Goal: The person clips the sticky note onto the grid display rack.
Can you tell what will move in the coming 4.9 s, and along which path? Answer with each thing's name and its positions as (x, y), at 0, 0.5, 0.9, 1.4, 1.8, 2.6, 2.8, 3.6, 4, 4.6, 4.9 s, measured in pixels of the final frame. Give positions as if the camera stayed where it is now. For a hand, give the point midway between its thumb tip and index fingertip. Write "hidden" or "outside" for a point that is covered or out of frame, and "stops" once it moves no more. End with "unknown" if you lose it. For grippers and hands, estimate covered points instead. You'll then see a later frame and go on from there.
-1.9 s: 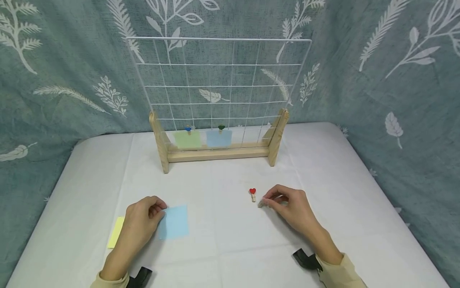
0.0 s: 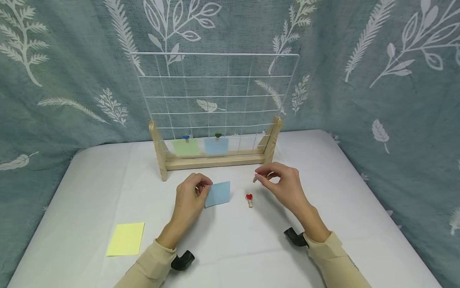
blue sticky note: (217, 194) (229, 180) (238, 174) (243, 165) (245, 157) (248, 153) (248, 151) (249, 147) stops
pink heart clothespin: (256, 178) (252, 160) (254, 152) (254, 147) (254, 144) (254, 142) (255, 141) (252, 137) stops
left hand: (216, 184) (227, 171) (236, 165) (241, 157) (243, 150) (246, 144) (246, 142) (245, 136) (245, 136) (246, 139) (246, 140)
right hand: (261, 174) (258, 157) (260, 149) (260, 145) (259, 142) (259, 140) (259, 140) (257, 136) stops

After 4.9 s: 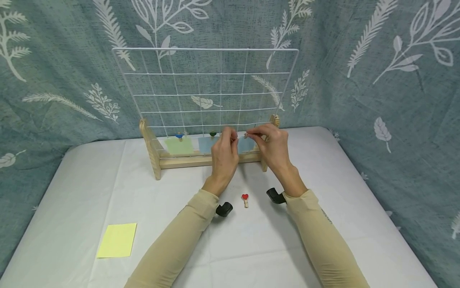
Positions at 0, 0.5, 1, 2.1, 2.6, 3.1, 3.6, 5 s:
left hand: (242, 138) (242, 137) (239, 138) (231, 147) (221, 155) (213, 164) (203, 173) (150, 199)
right hand: (253, 133) (251, 133) (254, 132) (248, 158) (247, 178) (246, 187) (247, 192) (249, 196)

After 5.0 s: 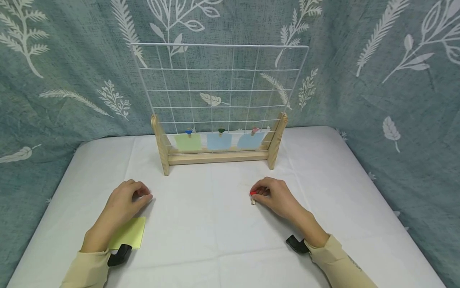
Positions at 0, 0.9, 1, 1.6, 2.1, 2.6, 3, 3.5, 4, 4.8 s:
left hand: (158, 194) (140, 219) (140, 220) (138, 221) (135, 224) (134, 225) (132, 225) (131, 224) (131, 227) (128, 218)

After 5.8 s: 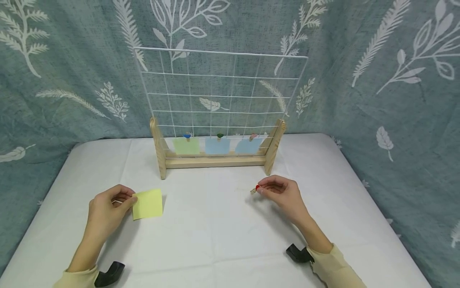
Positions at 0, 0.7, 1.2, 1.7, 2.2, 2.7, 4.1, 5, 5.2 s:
red heart clothespin: (255, 189) (251, 183) (247, 174) (250, 160) (248, 151) (248, 142) (241, 123) (236, 109) (234, 107)
yellow sticky note: (147, 204) (162, 189) (179, 176) (191, 164) (196, 157) (202, 150) (217, 125) (223, 112) (222, 112)
left hand: (144, 194) (159, 179) (175, 166) (186, 155) (191, 149) (198, 142) (212, 121) (216, 107) (216, 106)
right hand: (263, 186) (259, 181) (257, 170) (258, 158) (257, 149) (257, 139) (250, 120) (245, 107) (242, 104)

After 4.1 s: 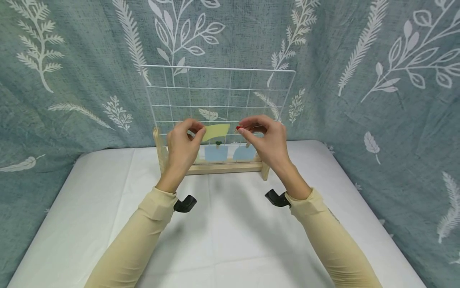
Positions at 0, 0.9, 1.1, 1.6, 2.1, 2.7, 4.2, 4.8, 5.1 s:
red heart clothespin: (237, 130) (232, 118) (230, 115) (227, 108) (222, 107) stops
yellow sticky note: (215, 132) (220, 120) stops
left hand: (211, 128) (214, 115) (213, 114) (214, 112) (213, 111) (213, 112) (211, 112) (208, 117) (207, 122)
right hand: (245, 127) (240, 115) (238, 113) (235, 105) (229, 104) (228, 104) (232, 103) (242, 120) (245, 135)

